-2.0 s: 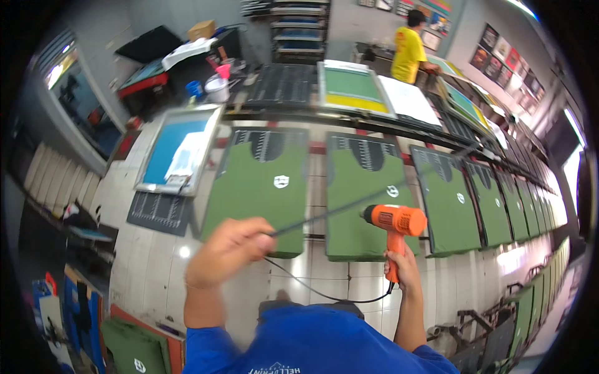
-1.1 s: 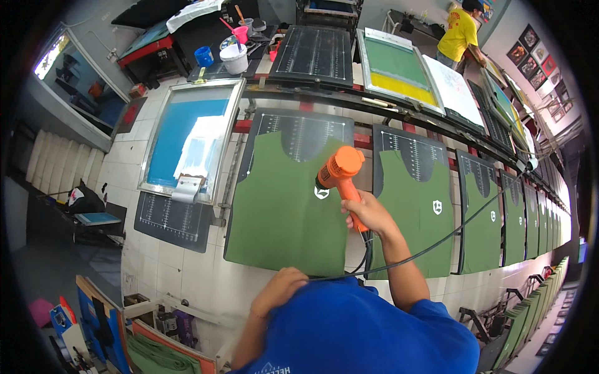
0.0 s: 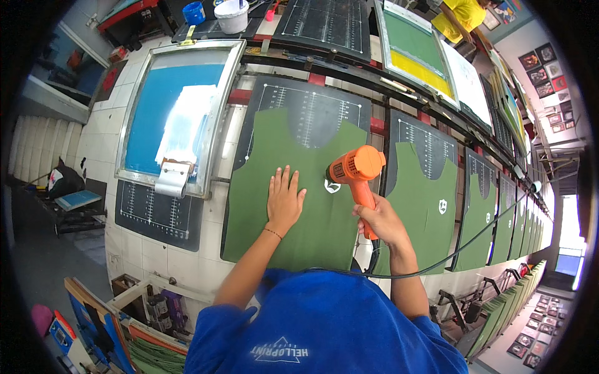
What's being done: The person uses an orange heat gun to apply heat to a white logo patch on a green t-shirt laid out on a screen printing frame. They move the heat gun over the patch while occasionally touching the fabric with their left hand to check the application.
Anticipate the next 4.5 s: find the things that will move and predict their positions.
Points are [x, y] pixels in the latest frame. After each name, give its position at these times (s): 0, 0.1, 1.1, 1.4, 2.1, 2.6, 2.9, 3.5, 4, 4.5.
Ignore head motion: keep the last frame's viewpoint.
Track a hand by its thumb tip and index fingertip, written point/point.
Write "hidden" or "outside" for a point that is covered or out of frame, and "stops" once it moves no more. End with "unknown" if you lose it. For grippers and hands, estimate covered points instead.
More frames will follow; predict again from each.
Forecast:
orange heat gun: [358, 170] [357, 170] [359, 169] [359, 168] [356, 175] [357, 177] [359, 181] [364, 184] [366, 186] [366, 181]
right hand: [355, 207]/[355, 202] [354, 207]/[354, 201] [357, 208]/[356, 200] [357, 208]/[356, 198] [356, 217]/[355, 207] [357, 221]/[356, 210] [358, 224]/[357, 215] [362, 227]/[361, 216] [364, 228]/[362, 219] [362, 222]/[360, 213]

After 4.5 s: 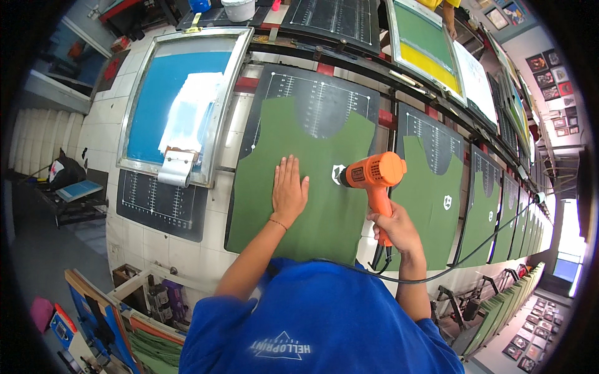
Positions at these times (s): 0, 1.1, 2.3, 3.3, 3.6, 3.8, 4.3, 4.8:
orange heat gun: [376, 176] [375, 167] [380, 167] [378, 177] [378, 179] [373, 180] [367, 177] [363, 169]
left hand: [305, 178]/[295, 159] [204, 237]/[238, 221] [308, 192]/[303, 181] [276, 181]/[259, 164] unknown
right hand: [371, 217]/[369, 208] [369, 206]/[368, 197] [374, 208]/[372, 196] [374, 219]/[372, 206] [372, 221]/[371, 211] [370, 222]/[369, 213] [366, 220]/[363, 210] [362, 211]/[361, 203]

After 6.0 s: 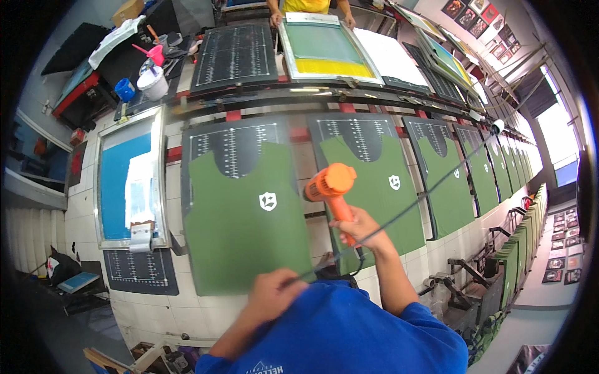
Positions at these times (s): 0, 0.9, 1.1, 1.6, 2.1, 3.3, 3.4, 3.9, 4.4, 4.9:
orange heat gun: [330, 189] [414, 167] [413, 167] [413, 170] [414, 169] [417, 173] [416, 173] [420, 175] [423, 179] [421, 181]
black power cord: [398, 215] [381, 172] [376, 167] [376, 177] [376, 178] [374, 182] [373, 180] [374, 182] [372, 176] [373, 180]
left hand: [303, 283]/[296, 280] [279, 236]/[276, 244] stops
right hand: [337, 223]/[336, 218] [418, 194]/[414, 189] [418, 196]/[415, 191] [416, 197]/[414, 193] [417, 195]/[415, 192] [420, 201]/[417, 197] [421, 200]/[418, 196] [423, 203]/[420, 198] [427, 207]/[424, 204] [425, 208]/[423, 205]

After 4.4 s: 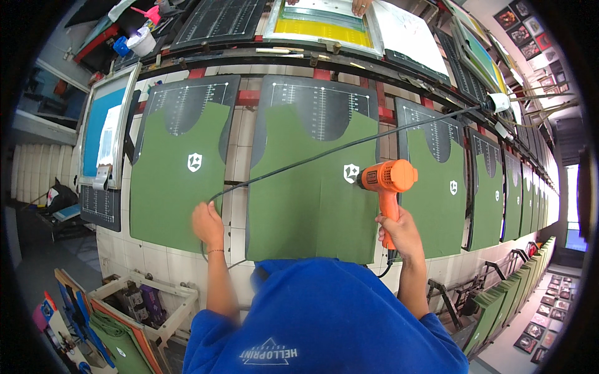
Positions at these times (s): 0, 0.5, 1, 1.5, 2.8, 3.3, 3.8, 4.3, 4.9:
orange heat gun: [387, 180] [384, 182] [378, 178] [376, 173] [384, 179] [450, 200] [480, 184] [474, 185] [472, 183]
black power cord: [314, 158] [313, 164] [311, 166] [310, 162] [323, 153] [337, 169] [362, 180] [349, 170] [355, 183]
left hand: [211, 202]/[208, 211] [211, 202]/[208, 211] [211, 202]/[208, 210] [211, 202]/[208, 211] [206, 208]/[205, 213] [233, 250]/[232, 255] [271, 244]/[262, 244] stops
right hand: [380, 220]/[380, 214] [378, 220]/[378, 215] [373, 218]/[373, 211] [370, 212]/[371, 206] [378, 216]/[377, 209] [446, 229]/[443, 224] [478, 208]/[475, 205] [471, 211]/[469, 207] [469, 208]/[467, 205]

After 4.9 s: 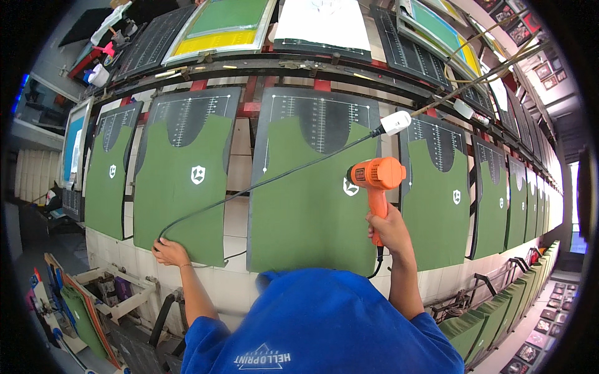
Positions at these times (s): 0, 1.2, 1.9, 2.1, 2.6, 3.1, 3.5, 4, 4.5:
orange heat gun: [376, 179] [385, 182] [384, 186] [385, 186] [388, 189] [384, 194] [381, 196] [378, 193] [373, 188]
black power cord: [256, 186] [256, 185] [253, 173] [253, 176] [255, 182] [254, 175] [254, 181] stops
right hand: [369, 216]/[370, 211] [378, 218]/[379, 213] [373, 224]/[375, 219] [374, 224]/[376, 220] [378, 226]/[381, 222] [378, 232]/[379, 228] [375, 234]/[376, 229] [373, 233]/[373, 227] [368, 228]/[370, 222]

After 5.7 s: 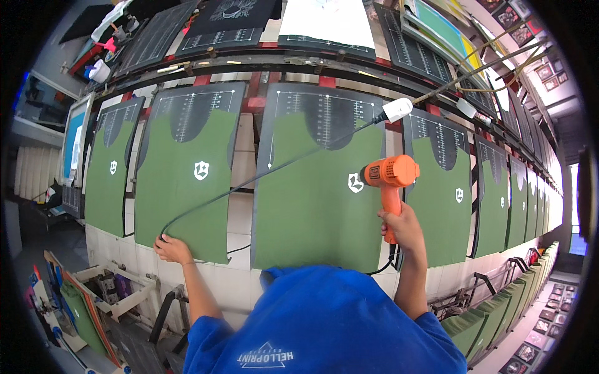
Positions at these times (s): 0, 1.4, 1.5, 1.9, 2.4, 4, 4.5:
orange heat gun: [390, 176] [454, 217] [459, 217] [486, 194] [480, 189] [476, 193] [478, 196]
black power cord: [259, 177] [424, 255] [430, 257] [453, 261] [469, 224] stops
left hand: [162, 234]/[158, 236] [223, 309]/[223, 312] [228, 310]/[227, 313] [255, 312]/[253, 314] [268, 282]/[262, 281] unknown
right hand: [381, 213]/[383, 209] [452, 250]/[447, 242] [457, 248]/[452, 240] [482, 220]/[480, 216] [478, 215]/[475, 210] [475, 220]/[472, 215] [475, 223]/[472, 217]

